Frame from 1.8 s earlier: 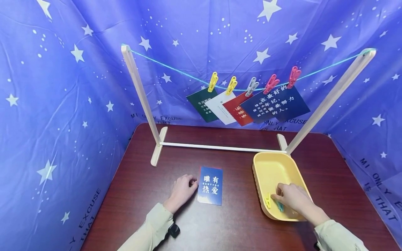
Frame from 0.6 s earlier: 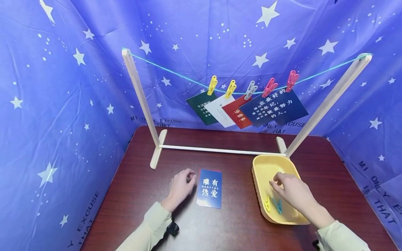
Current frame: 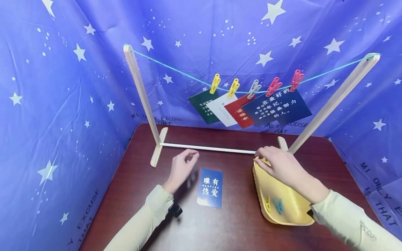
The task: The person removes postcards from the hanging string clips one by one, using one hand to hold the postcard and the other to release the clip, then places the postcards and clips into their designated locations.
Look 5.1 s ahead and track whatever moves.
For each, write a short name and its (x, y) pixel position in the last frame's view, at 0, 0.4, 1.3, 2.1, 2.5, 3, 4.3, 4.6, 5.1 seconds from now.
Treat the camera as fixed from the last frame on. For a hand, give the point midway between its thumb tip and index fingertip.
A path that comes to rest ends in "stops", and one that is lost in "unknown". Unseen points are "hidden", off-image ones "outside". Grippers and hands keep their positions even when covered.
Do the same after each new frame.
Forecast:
left hand: (203, 154) (201, 142) (204, 116) (207, 115) (207, 117) (206, 119) (204, 120) (202, 120) (200, 121)
right hand: (262, 160) (249, 145) (229, 89) (220, 80) (221, 81) (222, 83) (227, 80) (229, 78) (232, 76)

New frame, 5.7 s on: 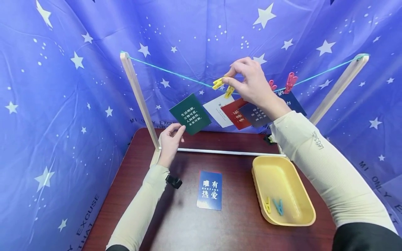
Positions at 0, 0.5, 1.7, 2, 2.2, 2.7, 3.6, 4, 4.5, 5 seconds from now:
green postcard: (190, 114) (190, 116) (191, 124) (192, 129) (195, 131) (200, 137) (205, 150) (209, 156) (211, 162) (212, 167)
yellow clothespin: (219, 84) (226, 85) (235, 108) (238, 114) (240, 118) (246, 127) (255, 142) (257, 149) (261, 157) (266, 167)
left hand: (189, 127) (188, 128) (189, 137) (190, 140) (192, 143) (196, 148) (201, 158) (203, 163) (204, 167) (205, 171)
right hand: (231, 79) (239, 81) (247, 106) (250, 114) (253, 118) (258, 127) (265, 143) (267, 150) (271, 158) (274, 166)

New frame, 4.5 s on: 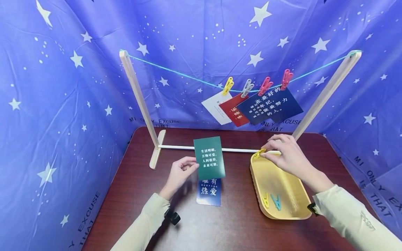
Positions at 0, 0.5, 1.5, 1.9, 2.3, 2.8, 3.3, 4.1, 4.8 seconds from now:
green postcard: (210, 158) (210, 164) (210, 175) (210, 177) (211, 180) (210, 182) stops
yellow clothespin: (259, 153) (264, 163) (272, 177) (278, 182) (282, 185) (283, 189) (287, 191) (286, 197) (289, 203)
left hand: (203, 164) (204, 167) (204, 178) (204, 180) (205, 183) (204, 184) stops
right hand: (268, 153) (272, 161) (278, 174) (284, 177) (287, 180) (288, 184) (292, 189) (292, 193) (292, 196)

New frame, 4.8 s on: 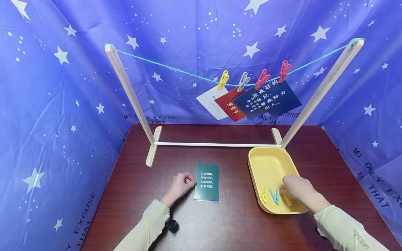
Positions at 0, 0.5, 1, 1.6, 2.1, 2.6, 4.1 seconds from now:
left hand: (200, 184) (199, 181) (199, 179) (201, 161) (206, 143) (211, 126) (215, 111)
right hand: (291, 191) (291, 192) (290, 188) (270, 172) (254, 154) (242, 129) (228, 77)

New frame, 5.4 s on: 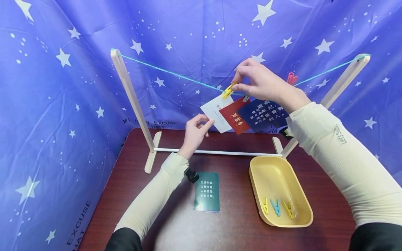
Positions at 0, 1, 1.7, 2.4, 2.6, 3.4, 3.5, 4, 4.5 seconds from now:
white postcard: (216, 114) (213, 113) (207, 118) (207, 126) (207, 129) (207, 139) (207, 141) (208, 146) (208, 150)
yellow clothespin: (229, 91) (232, 85) (237, 82) (249, 96) (252, 101) (257, 122) (257, 125) (258, 136) (260, 147)
left hand: (218, 121) (213, 121) (204, 126) (202, 135) (203, 137) (202, 147) (202, 148) (202, 152) (202, 156)
right hand: (240, 86) (246, 80) (254, 78) (267, 95) (270, 100) (271, 123) (271, 126) (270, 137) (271, 149)

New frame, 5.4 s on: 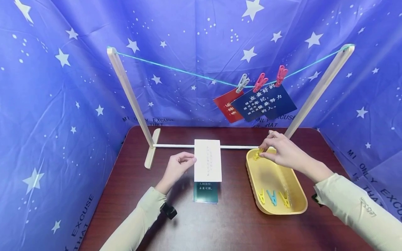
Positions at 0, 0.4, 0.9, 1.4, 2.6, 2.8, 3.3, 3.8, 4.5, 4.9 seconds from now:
white postcard: (208, 161) (206, 167) (204, 171) (203, 176) (205, 180) stops
yellow clothespin: (258, 155) (259, 161) (261, 167) (262, 172) (261, 180) (259, 180) stops
left hand: (201, 159) (200, 165) (198, 169) (198, 174) (199, 178) stops
right hand: (266, 154) (266, 159) (266, 164) (268, 169) (265, 175) (263, 174) stops

